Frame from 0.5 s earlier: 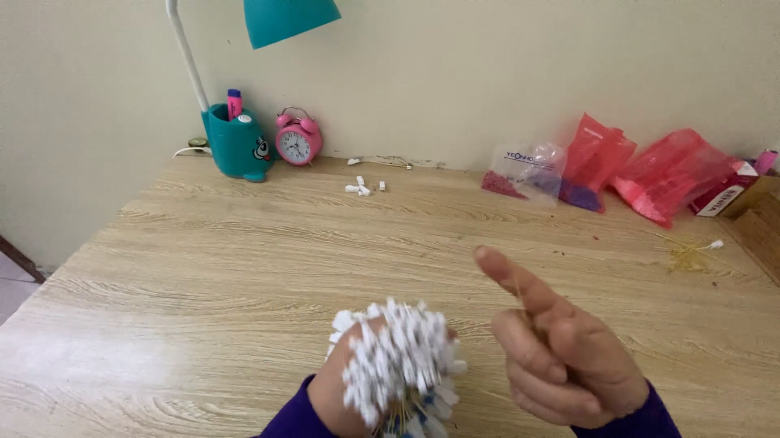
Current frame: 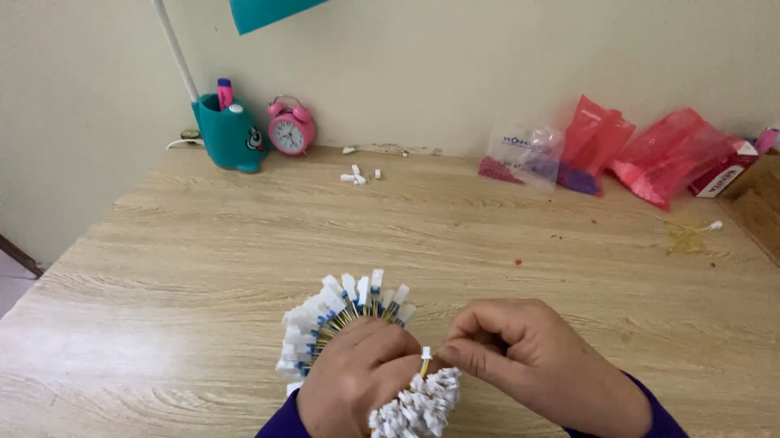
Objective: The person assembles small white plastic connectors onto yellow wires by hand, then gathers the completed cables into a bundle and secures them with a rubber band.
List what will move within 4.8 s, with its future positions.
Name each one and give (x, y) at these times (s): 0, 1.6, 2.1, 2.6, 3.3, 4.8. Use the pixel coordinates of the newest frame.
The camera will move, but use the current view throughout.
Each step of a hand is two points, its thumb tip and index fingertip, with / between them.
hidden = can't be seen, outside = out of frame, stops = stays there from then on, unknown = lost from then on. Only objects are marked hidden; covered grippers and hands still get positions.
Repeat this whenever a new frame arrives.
bundle of yellow wires with white connectors: (372, 353) (318, 373) (305, 384) (290, 396) (351, 387) (351, 363)
thin yellow rubber band: hidden hidden (345, 318) (411, 337) (491, 359) (510, 348)
left hand: (430, 374)/(443, 360) (322, 424)/(331, 422) unknown
right hand: (446, 349)/(453, 359) (369, 352)/(367, 350) (366, 366)/(349, 368) (397, 335)/(375, 301) (492, 299)/(425, 280) (505, 310)/(467, 307)

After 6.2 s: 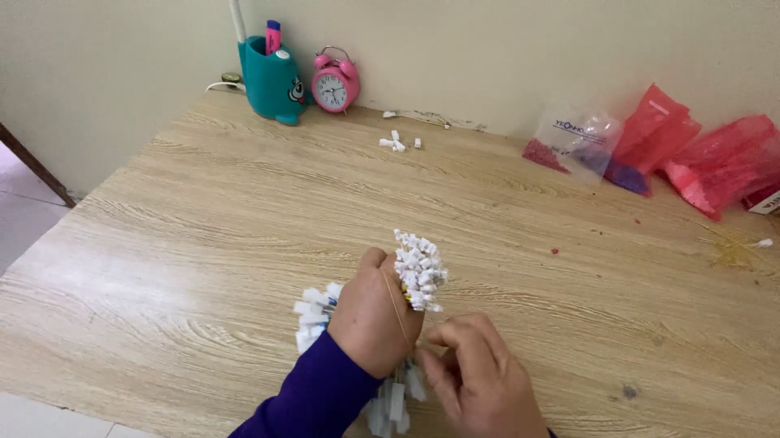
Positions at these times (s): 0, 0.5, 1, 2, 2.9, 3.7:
bundle of yellow wires with white connectors: (392, 319) (420, 335) (439, 326) (447, 325) (436, 336) (680, 368)
thin yellow rubber band: (397, 311) hidden hidden (445, 325) hidden hidden
left hand: (412, 294)/(418, 285) (446, 335)/(451, 314) (463, 344)/(450, 328) (474, 338)/(477, 317) (474, 330)/(476, 299) (775, 364)/(772, 306)
right hand: (425, 352)/(431, 342) (463, 328)/(483, 235) (444, 284)/(448, 256) outside/(725, 109) (430, 261)/(377, 241) (667, 357)/(766, 220)

